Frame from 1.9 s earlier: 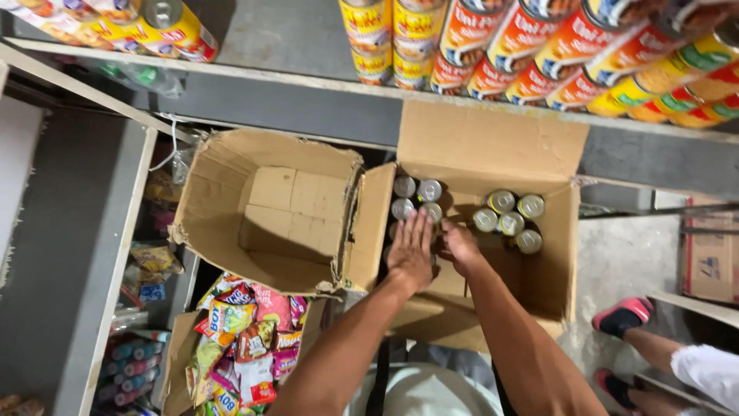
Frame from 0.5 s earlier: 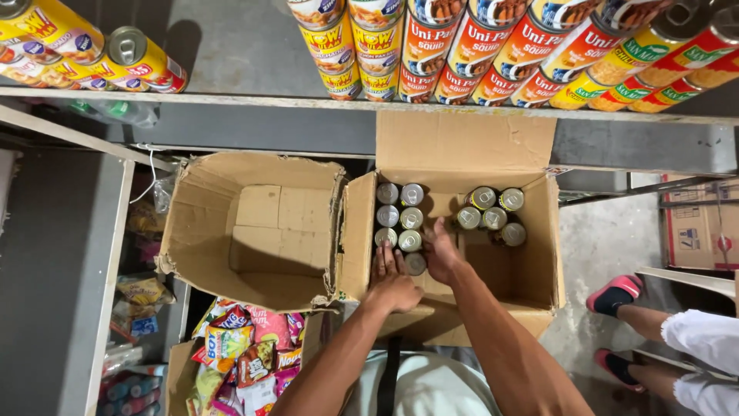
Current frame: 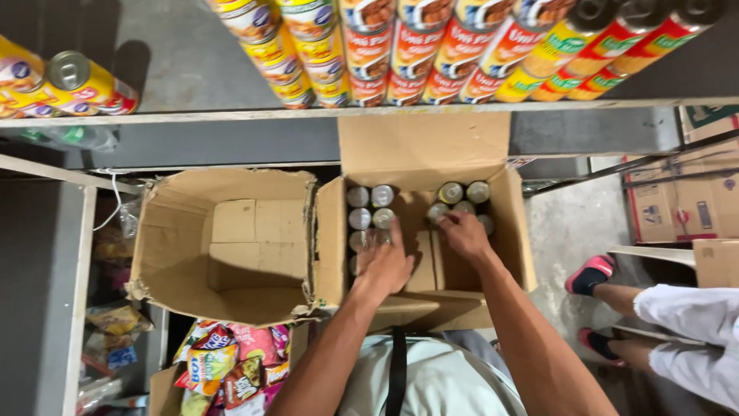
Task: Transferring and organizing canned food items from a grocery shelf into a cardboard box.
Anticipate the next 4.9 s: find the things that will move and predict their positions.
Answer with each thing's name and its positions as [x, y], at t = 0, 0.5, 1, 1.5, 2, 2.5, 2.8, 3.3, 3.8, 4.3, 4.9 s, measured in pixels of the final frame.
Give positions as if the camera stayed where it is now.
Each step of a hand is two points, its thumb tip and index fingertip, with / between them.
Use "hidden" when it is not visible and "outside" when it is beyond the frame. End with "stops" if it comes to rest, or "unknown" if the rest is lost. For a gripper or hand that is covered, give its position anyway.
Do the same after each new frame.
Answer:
small silver-top can: [450, 193] [452, 191] [445, 190] [433, 210] [410, 220] [410, 224] [412, 219] [409, 223] [424, 206] [421, 211] [405, 217]
left hand: [411, 258]/[386, 217] [441, 219]/[435, 199] [420, 201]/[417, 185] [411, 203]/[408, 191] [383, 219]/[379, 197] [397, 235]/[375, 206] stops
right hand: [438, 219]/[439, 220] [448, 198]/[456, 181] [444, 204]/[453, 181] [429, 222]/[434, 196] [407, 237]/[417, 208] [405, 241]/[421, 200] [405, 237]/[418, 204] [406, 237]/[415, 213] [424, 218]/[435, 200] [415, 224]/[429, 202] [400, 228]/[410, 212]

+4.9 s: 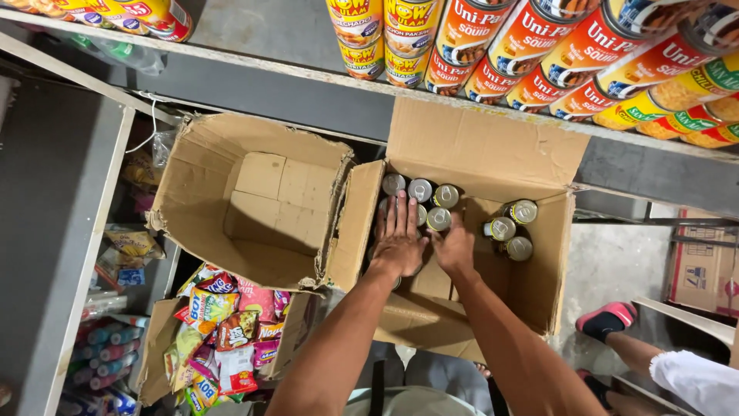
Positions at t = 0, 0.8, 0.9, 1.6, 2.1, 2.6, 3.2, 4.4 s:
small silver-top can: [501, 229] [489, 230] [496, 229] [487, 231] [432, 244] [425, 239] [435, 244] [435, 244]
small silver-top can: [517, 248] [517, 248] [517, 248] [517, 248] [517, 248] [517, 248] hidden [452, 248]
left hand: [425, 235]/[409, 196] [418, 249]/[438, 211] [422, 252]/[437, 213] [439, 277]/[444, 271] [393, 243]/[398, 208] [381, 238]/[403, 199] [436, 251]/[448, 221] [438, 254]/[449, 224]
right hand: [428, 228]/[443, 215] [489, 222]/[491, 213] [504, 222]/[501, 209] [491, 246]/[483, 216] [425, 257]/[447, 216] [421, 254]/[434, 223] [506, 247]/[506, 223] [449, 264]/[448, 232]

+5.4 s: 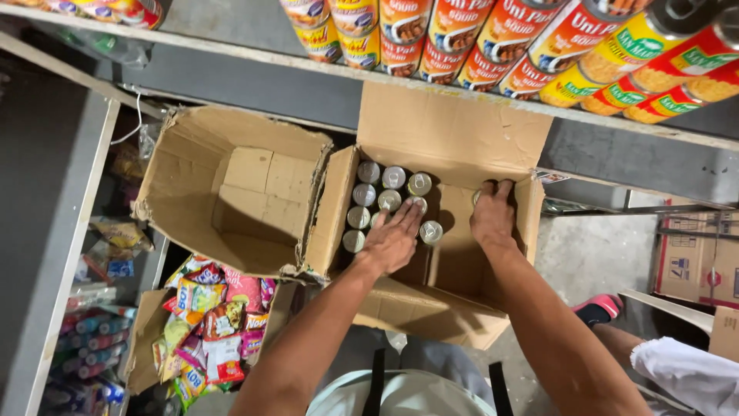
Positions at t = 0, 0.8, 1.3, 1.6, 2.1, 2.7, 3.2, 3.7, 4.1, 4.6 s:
small silver-top can: [482, 198] [438, 208] [436, 208] [434, 209] [434, 208] [444, 208] stops
left hand: [410, 239]/[418, 208] [408, 241]/[415, 210] [412, 244]/[414, 211] [409, 245]/[411, 209] [403, 243]/[412, 205] [418, 222]/[413, 182] [487, 224]/[492, 204] unknown
right hand: [480, 213]/[486, 184] [436, 208]/[441, 195] [431, 208]/[442, 198] [431, 210]/[442, 203] [438, 204]/[445, 199] [462, 213]/[459, 209] [514, 179]/[499, 169] unknown

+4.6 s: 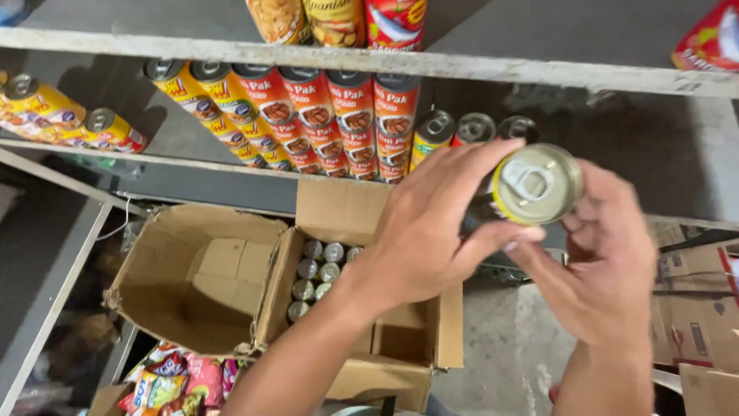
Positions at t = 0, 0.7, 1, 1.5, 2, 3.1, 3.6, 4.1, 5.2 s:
black Family's sardine can: [525, 187] [383, 251] [382, 257] stops
left hand: [535, 237]/[505, 147] [360, 277]/[361, 249] [371, 283]/[364, 252] [367, 284]/[372, 258] [367, 284]/[369, 257] [378, 272]/[375, 234] [551, 188]/[552, 110] outside unknown
right hand: [505, 233]/[557, 165] [383, 264]/[389, 240] [387, 270]/[402, 255] [383, 258]/[386, 256] [403, 266]/[401, 267] [405, 253]/[410, 242] [597, 167]/[588, 145] outside unknown

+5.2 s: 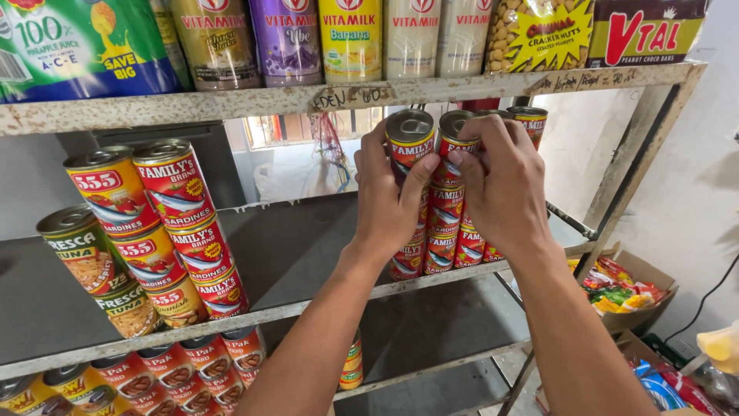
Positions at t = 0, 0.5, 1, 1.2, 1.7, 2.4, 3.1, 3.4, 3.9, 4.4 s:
red Family's sardine can: [410, 144] [418, 287] outside outside outside outside outside outside stops
red Family's sardine can: [457, 144] [481, 281] outside outside outside outside outside outside outside outside
left hand: [435, 159]/[395, 121] [449, 323]/[399, 239] outside outside outside outside outside outside outside outside
right hand: [459, 152]/[467, 132] [490, 301]/[525, 277] outside/[326, 393] outside outside outside outside outside outside outside

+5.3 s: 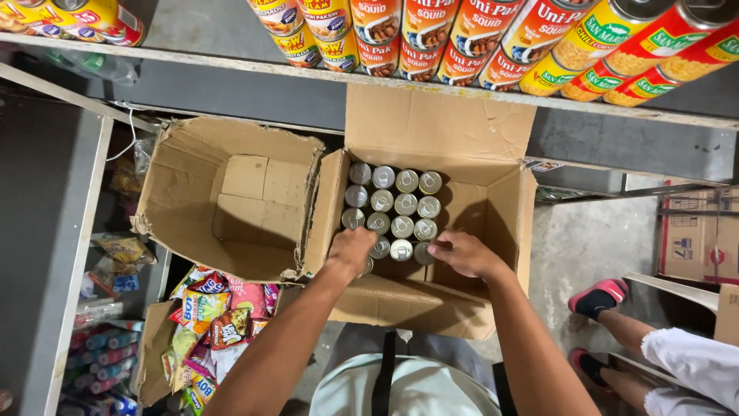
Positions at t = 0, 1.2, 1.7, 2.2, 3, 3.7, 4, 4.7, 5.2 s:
red Family's sardine can: hidden hidden hidden hidden hidden [457, 248] [390, 259] hidden hidden
red Family's sardine can: hidden hidden hidden hidden hidden [517, 224] [443, 232] [416, 231] [418, 236]
left hand: [350, 253]/[361, 243] [604, 190]/[576, 185] unknown
right hand: [429, 249]/[437, 248] [561, 195]/[546, 176] unknown

